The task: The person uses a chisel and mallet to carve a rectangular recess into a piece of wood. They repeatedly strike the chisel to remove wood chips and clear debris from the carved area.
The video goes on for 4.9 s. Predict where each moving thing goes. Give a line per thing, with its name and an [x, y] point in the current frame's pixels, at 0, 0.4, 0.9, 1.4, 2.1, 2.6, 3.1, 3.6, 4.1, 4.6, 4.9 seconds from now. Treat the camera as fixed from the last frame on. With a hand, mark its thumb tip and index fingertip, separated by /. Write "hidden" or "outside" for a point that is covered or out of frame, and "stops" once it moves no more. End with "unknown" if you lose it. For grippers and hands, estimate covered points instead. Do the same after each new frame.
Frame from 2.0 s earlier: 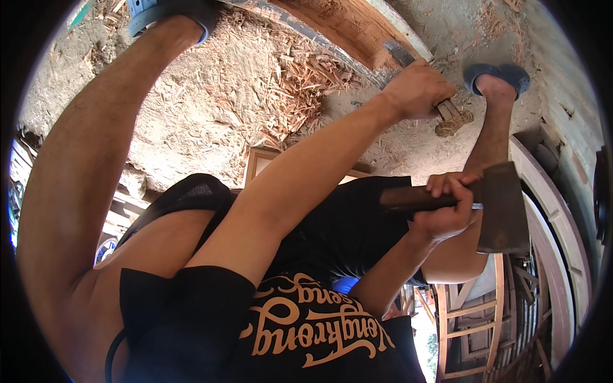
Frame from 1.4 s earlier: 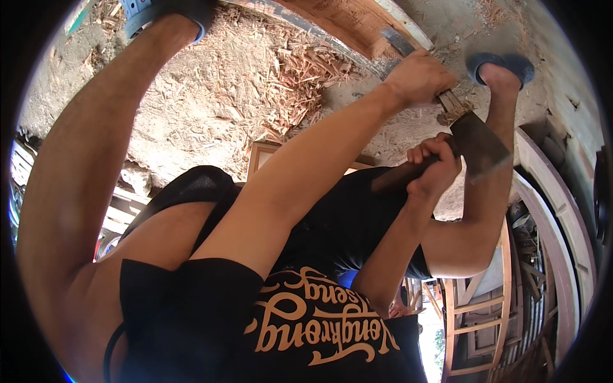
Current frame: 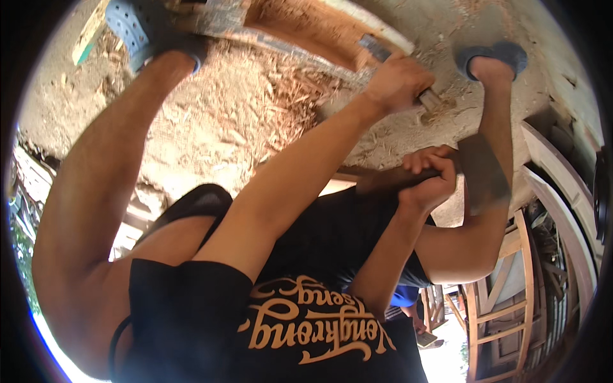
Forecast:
wood chisel with frayed wooden handle: [377, 50] [379, 49] [377, 47] [374, 51] [371, 50] [374, 53] [374, 56] [354, 44] [363, 64] [359, 58] [366, 57]
hatchet with dark wooden handle: [462, 169] [437, 144] [445, 151] [458, 178] [445, 166] [447, 165] [455, 179] [428, 160] [407, 176] [408, 162] [406, 164]
left hand: [424, 93]/[421, 88] [416, 93]/[418, 88] [421, 92]/[420, 87] [421, 93]/[418, 89] [409, 96]/[411, 92] [419, 96]/[416, 92] [417, 98]/[417, 94] [404, 85]/[401, 81] [400, 110]/[405, 100] [380, 96]/[391, 82] [379, 93]/[396, 79]
right hand: [434, 156]/[439, 152] [413, 140]/[419, 134] [418, 155]/[419, 150] [430, 175]/[435, 169] [409, 148]/[414, 146] [421, 164]/[424, 159] [420, 156]/[425, 152] [406, 161]/[408, 157] [383, 176]/[387, 170] [382, 156]/[384, 159] [378, 157]/[382, 161]

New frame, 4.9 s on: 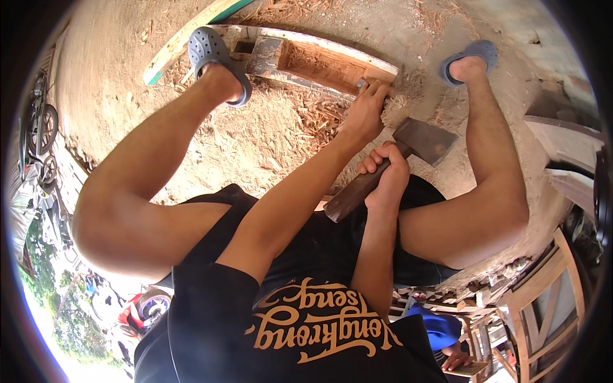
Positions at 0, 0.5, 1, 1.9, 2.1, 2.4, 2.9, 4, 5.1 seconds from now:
hatchet with dark wooden handle: [405, 148] [413, 146] [426, 142] [453, 155] [441, 146] [440, 152] [430, 151] [436, 142] [439, 143]
left hand: [380, 112]/[388, 95] [410, 112]/[407, 102] [408, 114]/[407, 106] [411, 113]/[409, 106] [410, 117]/[409, 110] [409, 121]/[410, 114] [400, 108]/[401, 102] [414, 110]/[413, 101] [412, 114]/[410, 109]
right hand: [380, 147]/[385, 150] [389, 149]/[395, 148] [406, 150]/[411, 147] [419, 151]/[425, 147] [418, 151]/[425, 147] [415, 153]/[421, 151] [405, 156]/[412, 150] [419, 148]/[423, 145] [417, 147]/[421, 145]

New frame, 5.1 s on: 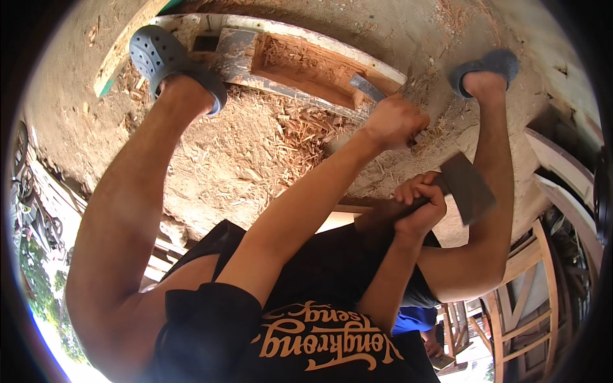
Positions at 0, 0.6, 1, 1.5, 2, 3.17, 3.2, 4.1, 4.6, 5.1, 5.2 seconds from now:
wood chisel with frayed wooden handle: [371, 90] [374, 89] [356, 81] [372, 89] [369, 96] [367, 99] [369, 100] [365, 94] stops
hatchet with dark wooden handle: [443, 185] [441, 183] [425, 170] [431, 185] [436, 191] [436, 189] [440, 197] [436, 182] [422, 183] [450, 192] [460, 207]
left hand: [416, 133]/[416, 128] [416, 131]/[416, 127] [407, 124]/[407, 118] [423, 132]/[422, 122] [417, 142]/[418, 132] [409, 144]/[413, 136] [409, 144]/[413, 136] [406, 136]/[409, 132] [415, 131]/[418, 124] [425, 134]/[425, 120] [427, 136]/[426, 121]
right hand: [419, 185]/[423, 181] [420, 183]/[423, 179] [406, 178]/[410, 173] [407, 189]/[411, 183] [412, 195]/[417, 189] [409, 189]/[415, 185] [412, 189]/[417, 186] [413, 180]/[417, 180] [401, 188]/[403, 183] [429, 198]/[433, 190] [431, 199]/[437, 191]

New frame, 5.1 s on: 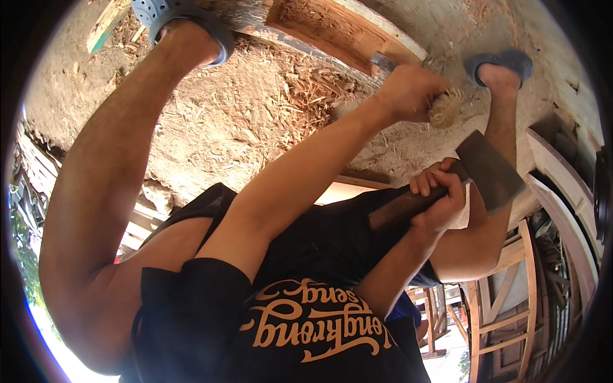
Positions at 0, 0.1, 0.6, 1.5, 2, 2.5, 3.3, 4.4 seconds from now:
hatchet with dark wooden handle: [464, 171] [474, 186] [466, 167] [452, 164] [464, 170] [455, 162] [484, 198] [446, 158]
left hand: [440, 111]/[442, 98] [441, 113]/[442, 98] [435, 112]/[442, 100] [423, 114]/[429, 108] [434, 113]/[435, 104] [428, 114]/[436, 108] [440, 118]/[436, 103] [426, 116]/[433, 107]
right hand: [443, 174]/[446, 167] [446, 175]/[452, 168] [440, 163]/[445, 156] [425, 165]/[430, 159] [437, 173]/[442, 165] [435, 164]/[440, 159] [449, 183]/[457, 176] [424, 164]/[429, 159]

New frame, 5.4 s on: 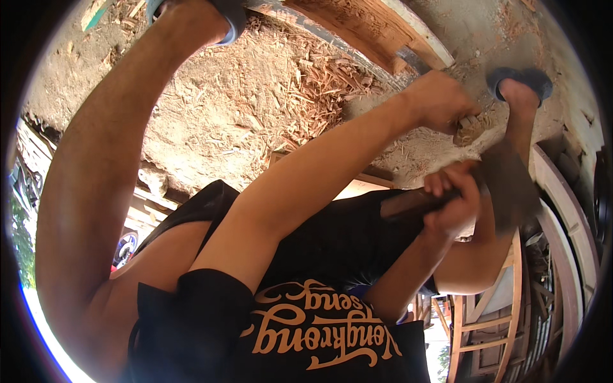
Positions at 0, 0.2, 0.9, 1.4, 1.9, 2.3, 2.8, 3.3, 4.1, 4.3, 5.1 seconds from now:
wood chisel with frayed wooden handle: [416, 62] [418, 65] [419, 62] [418, 63] [416, 54] [414, 53] [419, 55] [415, 52] [418, 53] [412, 45] [393, 36]
hatchet with dark wooden handle: [482, 180] [473, 172] [477, 191] [473, 163] [471, 163] [464, 178] [475, 187] [467, 170] [444, 207] [428, 214] [406, 181]
left hand: [453, 124]/[461, 117] [452, 126]/[459, 118] [453, 122]/[460, 116] [449, 124]/[459, 117] [454, 117]/[462, 110] [445, 114]/[451, 108] [448, 114]/[455, 108] [444, 108]/[450, 103] [443, 110]/[462, 109] [424, 93]/[437, 83] [399, 91]/[436, 83]
right hand: [455, 175]/[461, 170] [454, 173]/[460, 168] [456, 191]/[457, 186] [455, 173]/[461, 168] [450, 162]/[452, 164] [438, 165]/[442, 164] [450, 163]/[454, 165] [441, 155]/[445, 156] [423, 205]/[426, 200] [410, 211]/[412, 206] [385, 181]/[388, 180]

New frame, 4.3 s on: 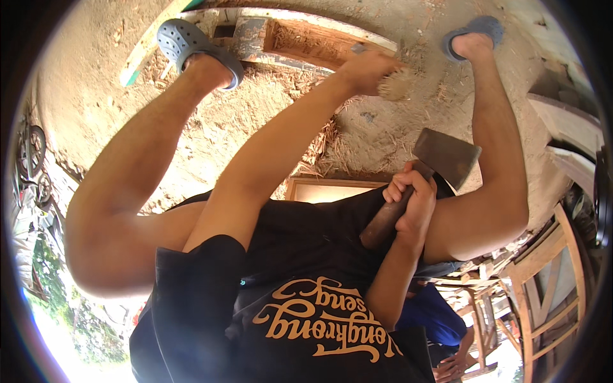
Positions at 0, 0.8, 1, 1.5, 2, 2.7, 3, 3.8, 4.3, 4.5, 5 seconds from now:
wood chisel with frayed wooden handle: [359, 49] [339, 47] [322, 46] [357, 51] [361, 56] [349, 51] [359, 52] [349, 53] [320, 42] [342, 45] [315, 36]
hatchet with dark wooden handle: [423, 169] [391, 147] [387, 143] [390, 142] [381, 138] [381, 139] [378, 139] [371, 136] stops
left hand: [387, 81]/[393, 69] [366, 88]/[388, 67] [349, 85]/[368, 64] [378, 87]/[396, 76] [382, 99]/[395, 90] [386, 86]/[398, 77] [393, 88]/[404, 79] [371, 95]/[381, 88] [361, 80]/[366, 63] [378, 93]/[384, 76] [352, 69]/[353, 60]
right hand: [404, 172]/[406, 168] [370, 152]/[374, 152] [367, 149]/[371, 147] [368, 146]/[371, 144] [360, 145]/[365, 145] [363, 143]/[366, 144] [361, 144]/[363, 144] [353, 141]/[359, 143] stops

